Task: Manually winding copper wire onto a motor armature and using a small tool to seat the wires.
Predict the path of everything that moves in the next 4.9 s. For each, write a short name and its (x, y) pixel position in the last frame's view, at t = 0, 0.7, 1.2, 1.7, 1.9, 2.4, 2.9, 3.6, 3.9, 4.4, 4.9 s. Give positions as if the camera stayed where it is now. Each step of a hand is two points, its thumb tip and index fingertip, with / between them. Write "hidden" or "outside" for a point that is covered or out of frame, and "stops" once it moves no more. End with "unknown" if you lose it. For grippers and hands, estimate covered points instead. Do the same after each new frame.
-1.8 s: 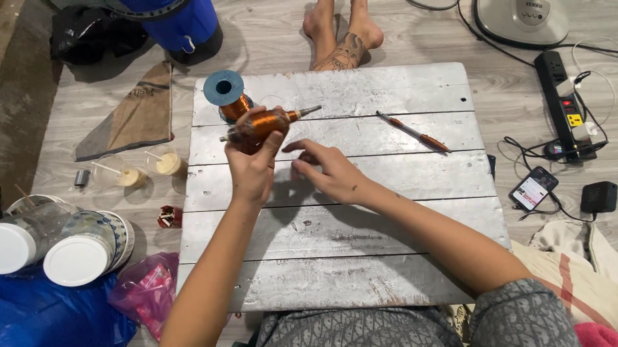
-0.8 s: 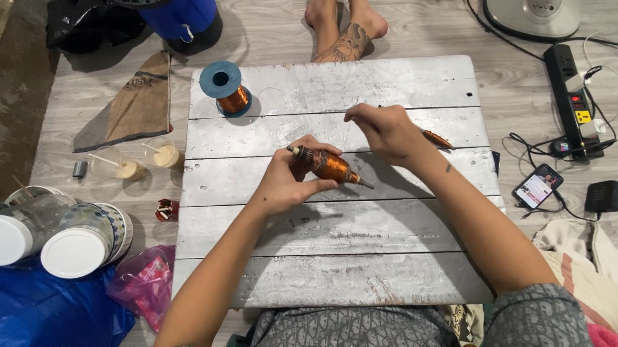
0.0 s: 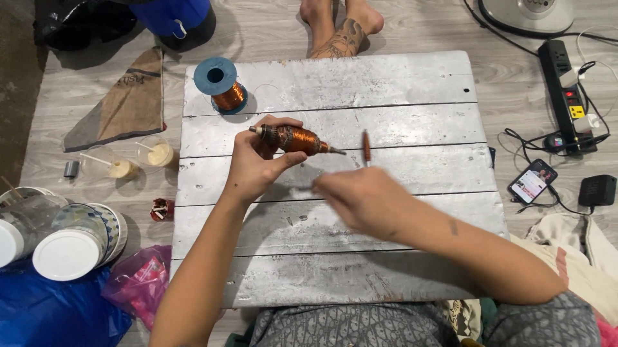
copper-wound motor armature: (297, 140) (308, 143) (323, 161) (315, 155) (326, 173) (305, 148) (292, 135) (297, 144) (302, 149) (293, 132) (312, 156)
thin metal rod wrapped with copper wire: (367, 159) (308, 186) (345, 190) (390, 208) (384, 189) (335, 192) (317, 179) (326, 194) (342, 302) (314, 273) (400, 164)
left hand: (311, 162)/(301, 129) (320, 164)/(312, 129) (334, 185)/(328, 143) (327, 179)/(322, 142) (337, 198)/(334, 153) (315, 173)/(309, 136) (304, 158)/(295, 125) (310, 165)/(301, 129) (312, 173)/(306, 136) (306, 151)/(294, 120) (328, 180)/(321, 141)
right hand: (326, 188)/(317, 194) (322, 211)/(317, 217) (323, 141)/(307, 135) (377, 102)/(360, 112) (335, 136)/(321, 136) (370, 101)/(352, 104) (324, 227)/(314, 236) (303, 230)/(301, 231) (363, 111)/(350, 116) (309, 207)/(301, 215) (328, 135)/(316, 123)

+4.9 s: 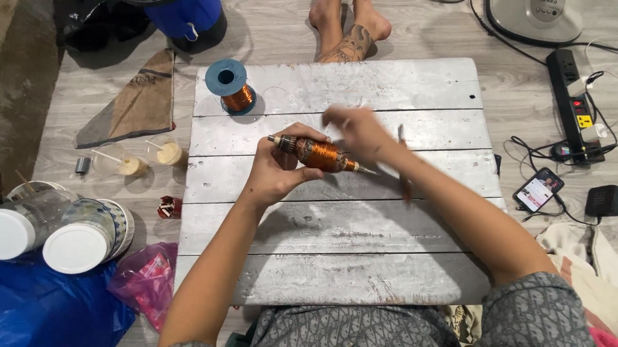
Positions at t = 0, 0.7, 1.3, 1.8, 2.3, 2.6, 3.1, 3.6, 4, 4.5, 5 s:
copper-wound motor armature: (318, 154) (318, 155) (317, 147) (306, 131) (303, 133) (293, 126) (301, 130) (315, 149) (299, 130) (303, 137) (312, 140)
thin metal rod wrapped with copper wire: (405, 164) (339, 184) (327, 199) (329, 216) (397, 177) (371, 215) (332, 155) (354, 169) (337, 161) (304, 180) (319, 211)
left hand: (333, 178)/(327, 139) (329, 179)/(327, 142) (327, 166)/(323, 134) (321, 150)/(313, 121) (315, 153)/(307, 117) (311, 143)/(300, 115) (316, 149)/(305, 116) (328, 170)/(320, 135) (315, 149)/(303, 120) (318, 157)/(308, 125) (326, 160)/(317, 127)
right hand: (333, 135)/(321, 123) (354, 105)/(337, 104) (365, 101)/(350, 104) (331, 195)/(316, 200) (327, 171)/(331, 169) (340, 163)/(324, 172) (312, 198)/(303, 194) (337, 105)/(323, 107) (324, 188)/(322, 194) (302, 169)/(300, 174) (351, 85)/(341, 89)

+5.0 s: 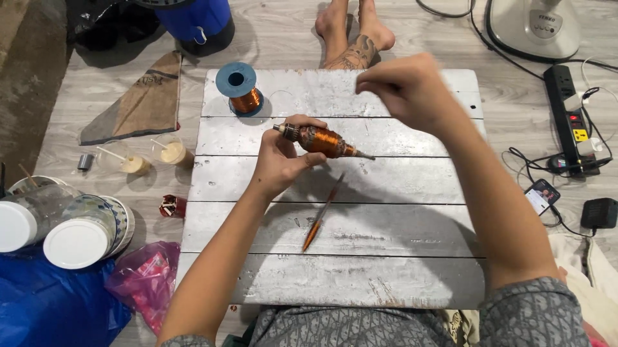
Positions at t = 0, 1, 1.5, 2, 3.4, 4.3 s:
copper-wound motor armature: (321, 141) (301, 121) (326, 141) (320, 137) (325, 138) (332, 147)
thin metal rod wrapped with copper wire: (323, 211) (353, 197) (373, 174) (355, 180) (370, 225) (370, 167)
left hand: (333, 161)/(326, 128) (316, 136)/(304, 111) (338, 164)/(331, 130) (330, 155)/(324, 126) (337, 157)/(330, 126) (338, 169)/(335, 138)
right hand: (361, 89)/(351, 92) (315, 187)/(308, 195) (326, 140)/(319, 142) (373, 109)/(356, 111) (371, 122)/(362, 128) (374, 97)/(364, 100)

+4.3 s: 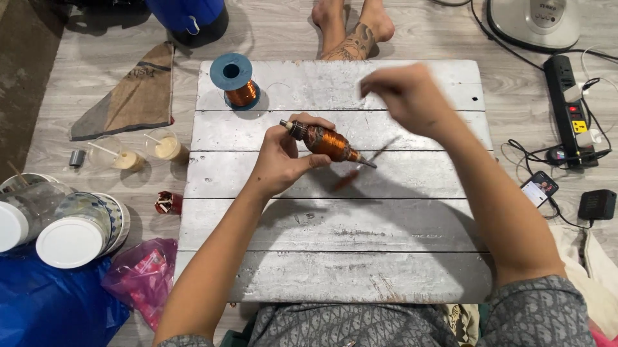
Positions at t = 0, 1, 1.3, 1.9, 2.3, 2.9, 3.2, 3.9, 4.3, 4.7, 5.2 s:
copper-wound motor armature: (327, 143) (322, 134) (308, 124) (307, 119) (321, 130) (319, 135) (320, 137) (306, 129) (293, 117) (271, 105) (289, 115)
thin metal rod wrapped with copper wire: (367, 163) (374, 191) (363, 211) (382, 150) (291, 183) (307, 181) (324, 179) (317, 175) (317, 175) (317, 175) (332, 195)
left hand: (334, 166)/(330, 133) (335, 155)/(329, 119) (323, 144)/(313, 113) (321, 136)/(311, 102) (328, 150)/(324, 122) (331, 153)/(328, 121) (330, 154)/(329, 121) (316, 150)/(313, 118) (303, 134)/(296, 103) (265, 110)/(268, 89) (304, 124)/(294, 102)
right hand: (370, 91)/(360, 94) (331, 152)/(329, 159) (349, 167)/(337, 171) (318, 182)/(318, 187) (372, 93)/(368, 98) (329, 112)/(322, 119) (333, 107)/(326, 112) (346, 95)/(336, 80) (344, 96)/(330, 90) (305, 148)/(294, 134) (340, 129)/(323, 130)

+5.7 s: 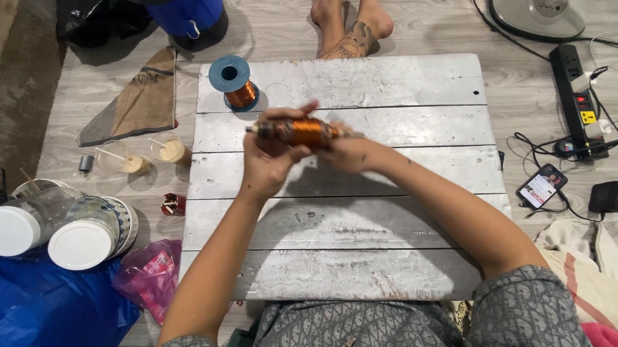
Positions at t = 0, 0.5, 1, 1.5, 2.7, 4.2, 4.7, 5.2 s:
copper-wound motor armature: (302, 132) (321, 148) (286, 120) (319, 154) (317, 132) (315, 132) (329, 160) (298, 125)
thin metal rod wrapped with copper wire: (346, 160) (370, 126) (326, 196) (395, 139) (360, 158) (404, 145) (380, 192) (360, 162)
left hand: (318, 150)/(304, 115) (331, 169)/(330, 137) (301, 136)/(289, 111) (327, 173)/(325, 143) (327, 147)/(318, 118) (331, 157)/(320, 121) (339, 178)/(332, 144) (314, 142)/(303, 113)
right hand: (316, 151)/(303, 154) (374, 102)/(366, 106) (306, 174)/(310, 177) (353, 100)/(342, 100) (331, 189)/(329, 199) (337, 171)/(335, 167) (353, 113)/(349, 120) (375, 151)/(361, 152)

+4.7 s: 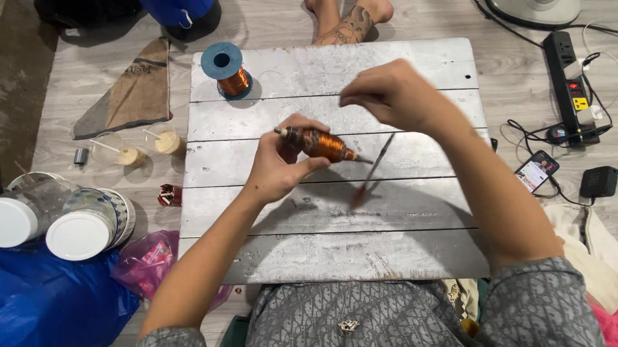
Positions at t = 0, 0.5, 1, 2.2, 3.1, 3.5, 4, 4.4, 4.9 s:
copper-wound motor armature: (323, 145) (293, 110) (305, 93) (323, 138) (312, 124) (314, 129) (311, 116) (321, 123) (336, 151)
thin metal rod wrapped with copper wire: (373, 172) (353, 142) (353, 123) (355, 172) (339, 180) stops
left hand: (333, 163)/(326, 129) (309, 127)/(298, 98) (319, 107)/(308, 76) (327, 157)/(328, 128) (323, 147)/(318, 109) (326, 146)/(317, 116) (314, 126)/(310, 98) (337, 136)/(323, 111) (343, 165)/(343, 136)
right hand: (348, 98)/(343, 105) (369, 136)/(355, 137) (320, 165)/(323, 167) (382, 86)/(378, 95) (330, 158)/(317, 163) (361, 114)/(353, 119) (323, 155)/(321, 176) (348, 147)/(363, 167) (367, 131)/(351, 132)

